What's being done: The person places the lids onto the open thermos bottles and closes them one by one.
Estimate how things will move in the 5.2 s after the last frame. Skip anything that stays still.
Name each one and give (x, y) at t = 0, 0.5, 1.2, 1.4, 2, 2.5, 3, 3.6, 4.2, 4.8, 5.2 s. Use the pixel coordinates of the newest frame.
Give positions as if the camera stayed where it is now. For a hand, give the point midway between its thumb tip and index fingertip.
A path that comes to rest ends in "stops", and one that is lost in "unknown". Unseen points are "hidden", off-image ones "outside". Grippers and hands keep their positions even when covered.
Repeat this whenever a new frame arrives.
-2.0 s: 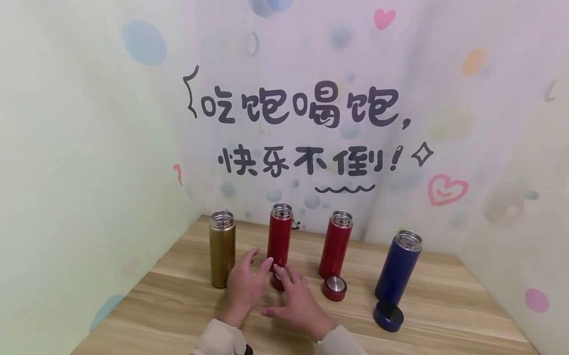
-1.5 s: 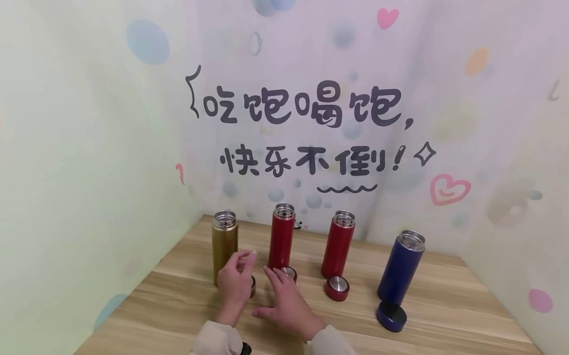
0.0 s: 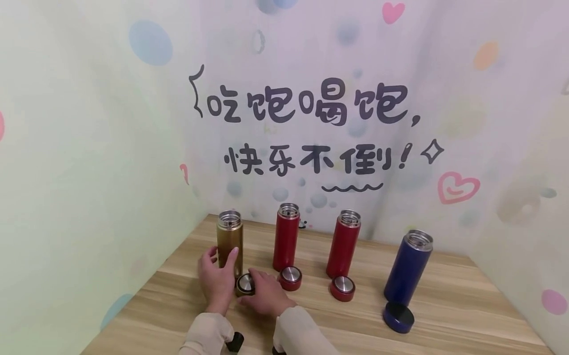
gold thermos bottle: (230, 248) (230, 248) (231, 249) (234, 250) (245, 249) (250, 250) stops
gold lid with steel top: (245, 285) (247, 285) (252, 285) (258, 284) (270, 276) (273, 254) (265, 224) (260, 212) (253, 211) stops
left hand: (225, 247) (232, 247) (233, 247) (236, 247) (247, 247) (247, 248) (252, 246) (255, 249) stops
right hand: (243, 284) (244, 287) (250, 285) (255, 284) (266, 272) (267, 250) (261, 223) (258, 211) (254, 211) (254, 215) (254, 216)

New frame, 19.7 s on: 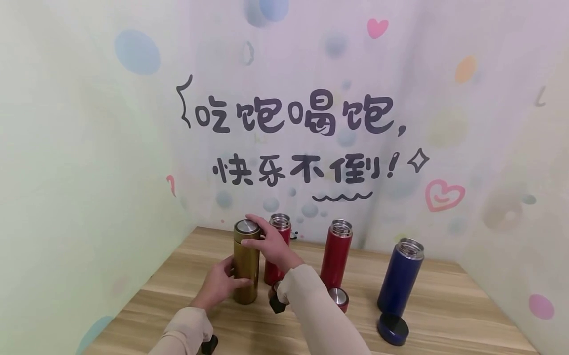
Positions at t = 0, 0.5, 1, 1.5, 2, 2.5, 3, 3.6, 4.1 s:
gold thermos bottle: (245, 267) (246, 268) (245, 268) (245, 268) (243, 268) (240, 269) (238, 267) (231, 264) (231, 263)
gold lid with steel top: (246, 230) (247, 231) (246, 230) (245, 231) (244, 231) (241, 231) (238, 229) (231, 226) (230, 225)
left hand: (247, 265) (248, 265) (248, 266) (248, 266) (247, 266) (242, 265) (240, 265) (234, 262) (230, 259)
right hand: (243, 226) (242, 228) (242, 228) (242, 228) (246, 236) (261, 255) (277, 269) (282, 279) (277, 287)

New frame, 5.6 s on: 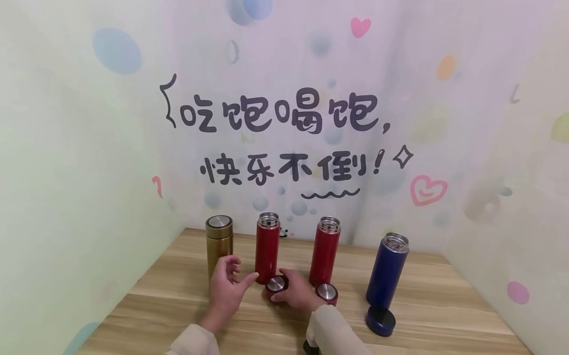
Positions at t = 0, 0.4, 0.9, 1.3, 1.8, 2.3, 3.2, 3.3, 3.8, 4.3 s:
red lid with steel top: (277, 286) (278, 285) (283, 281) (283, 282) (283, 279) (285, 277) (289, 270) (288, 270) (289, 266) (292, 262)
left hand: (247, 266) (256, 264) (258, 259) (257, 253) (259, 246) (261, 245) stops
right hand: (274, 283) (275, 284) (280, 279) (280, 280) (282, 277) (284, 275) (289, 266) (289, 266) (291, 263) (292, 260)

